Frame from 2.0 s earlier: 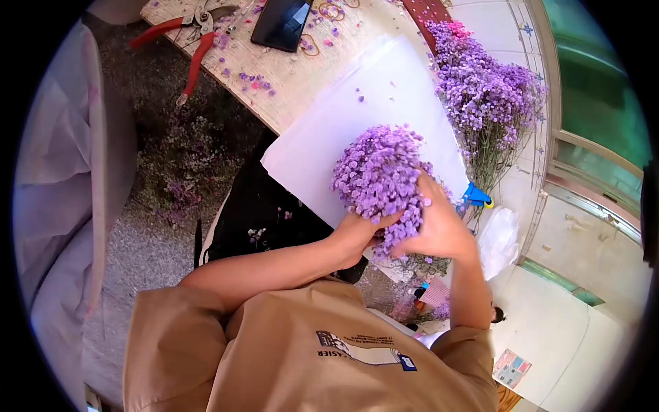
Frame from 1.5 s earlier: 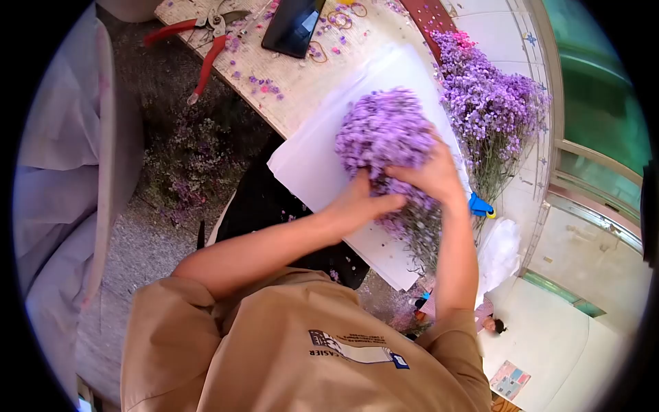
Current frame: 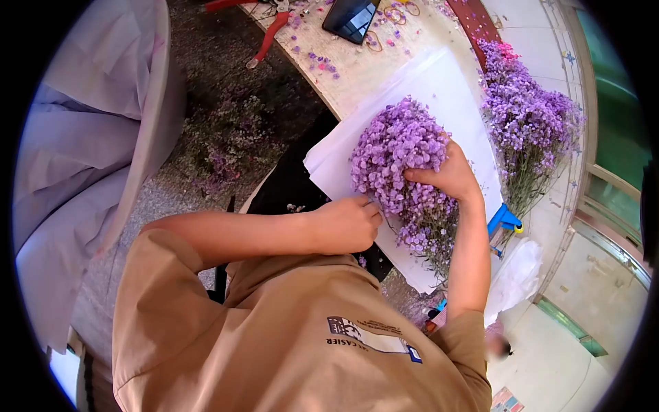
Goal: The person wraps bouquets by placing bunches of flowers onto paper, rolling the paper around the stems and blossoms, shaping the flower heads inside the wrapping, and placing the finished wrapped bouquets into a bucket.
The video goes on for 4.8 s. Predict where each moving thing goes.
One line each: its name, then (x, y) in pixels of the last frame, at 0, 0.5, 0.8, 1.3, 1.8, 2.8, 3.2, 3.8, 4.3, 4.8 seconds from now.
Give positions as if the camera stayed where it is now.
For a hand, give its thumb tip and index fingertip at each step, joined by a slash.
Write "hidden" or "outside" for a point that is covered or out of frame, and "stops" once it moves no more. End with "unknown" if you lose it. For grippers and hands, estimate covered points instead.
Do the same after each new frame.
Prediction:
bunch of purple flowers: (405, 170) (404, 174) (407, 173) (405, 172) (410, 142) (475, 184) (466, 172) (449, 181) (468, 174) (472, 180)
white wrapping paper sheet: (340, 165) (339, 170) (341, 158) (341, 156) (401, 228) (444, 204) (447, 165) (428, 180) (449, 168) (457, 182)
left hand: (357, 234)/(360, 224) (310, 200)/(319, 191) (334, 222)/(347, 210) (349, 223)/(358, 215) (411, 216)/(421, 203) (446, 184)/(489, 167) (440, 142)/(478, 135) (409, 171)/(457, 158) (439, 162)/(479, 142) (460, 126)/(461, 119)
right hand: (407, 176)/(417, 133) (406, 176)/(421, 129) (407, 173)/(424, 125) (405, 173)/(422, 129) (415, 163)/(417, 133) (446, 204)/(466, 156) (462, 216)/(484, 167) (446, 226)/(464, 193) (476, 208)/(463, 180) (470, 191)/(476, 159)

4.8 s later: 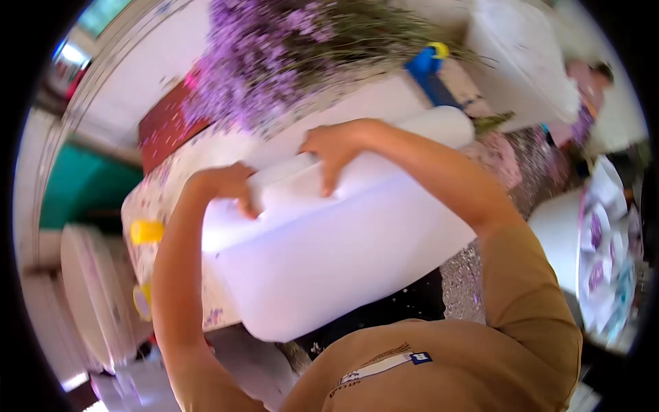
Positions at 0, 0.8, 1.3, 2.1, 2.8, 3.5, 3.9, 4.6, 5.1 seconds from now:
bunch of purple flowers: (329, 170) (338, 217) (323, 265) (239, 291) (228, 305) (243, 287) (247, 281) (241, 289) (234, 299)
white wrapping paper sheet: (345, 170) (332, 218) (328, 263) (284, 289) (283, 307) (302, 274) (304, 269) (313, 275) (308, 280)
left hand: (247, 218)/(257, 182) (276, 255)/(268, 220) (326, 278)/(289, 250) (255, 320)/(250, 318) (263, 347)/(238, 347) (317, 290)/(278, 267) (318, 287)/(279, 261) (322, 298)/(283, 263) (325, 294)/(282, 261)
right hand: (334, 193)/(306, 157) (351, 211)/(320, 196) (380, 272)/(337, 237) (348, 278)/(287, 237) (347, 284)/(286, 245) (350, 277)/(290, 233) (359, 272)/(296, 227) (351, 279)/(292, 235) (324, 278)/(316, 285)

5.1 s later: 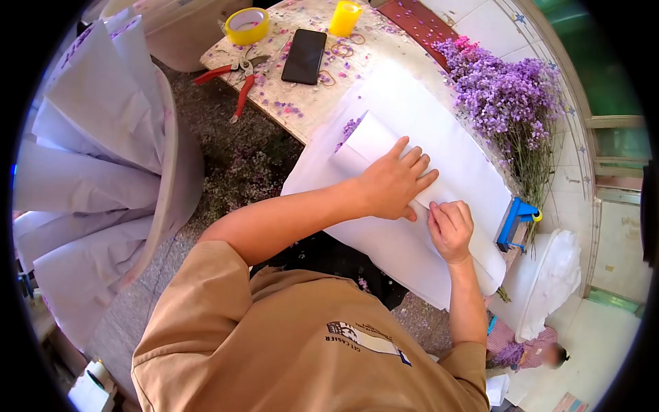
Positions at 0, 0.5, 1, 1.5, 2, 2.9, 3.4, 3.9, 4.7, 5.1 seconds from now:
bunch of purple flowers: (350, 130) (350, 129) (415, 185) (461, 232) (445, 215) (461, 228) (468, 235) (433, 205) (435, 207) (455, 230)
white wrapping paper sheet: (427, 198) (425, 201) (464, 232) (462, 236) (445, 215) (465, 236) (468, 235) (429, 202) (430, 205) (451, 227)
left hand: (413, 216)/(435, 171) (402, 219)/(432, 175) (393, 215)/(441, 178) (397, 216)/(446, 180) (395, 212)/(442, 175) (431, 189)/(441, 168) (426, 188)/(438, 169) (358, 138)/(356, 143) (351, 130)/(350, 126) (442, 217)/(463, 197)
right hand: (434, 209)/(436, 206) (427, 218)/(429, 213) (548, 240)/(541, 241) (521, 257)/(515, 259) (496, 231)/(481, 239) (541, 240)/(535, 244) (514, 255)/(509, 259) (474, 200)/(457, 210) (417, 160)/(437, 139) (455, 248)/(462, 212)

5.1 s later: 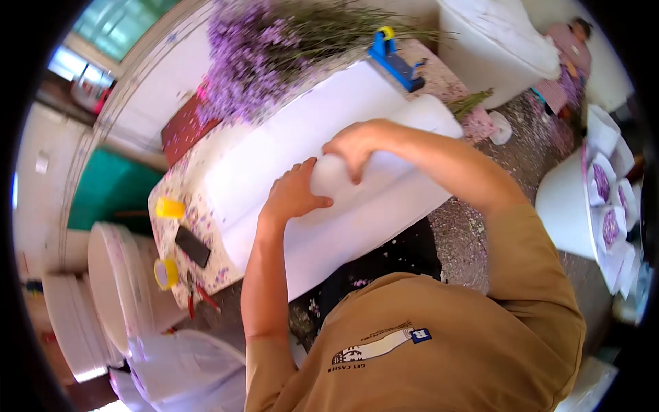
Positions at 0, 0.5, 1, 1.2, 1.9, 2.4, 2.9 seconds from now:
bunch of purple flowers: (345, 175) (352, 149) (342, 162) (346, 171) (330, 138) (336, 151) (362, 118)
white wrapping paper sheet: (340, 180) (342, 153) (326, 167) (326, 176) (302, 146) (310, 161) (344, 119)
left hand: (322, 192)/(311, 161) (284, 181)/(285, 145) (335, 165)/(341, 141) (389, 185)/(381, 146) (342, 128)/(374, 116) (380, 147)/(385, 114) (414, 116)/(413, 106)
right hand: (362, 182)/(334, 157) (392, 141)/(376, 122) (401, 143)/(391, 133) (408, 160)/(396, 136) (390, 127)/(378, 101) (408, 144)/(394, 127) (419, 46)/(421, 50)

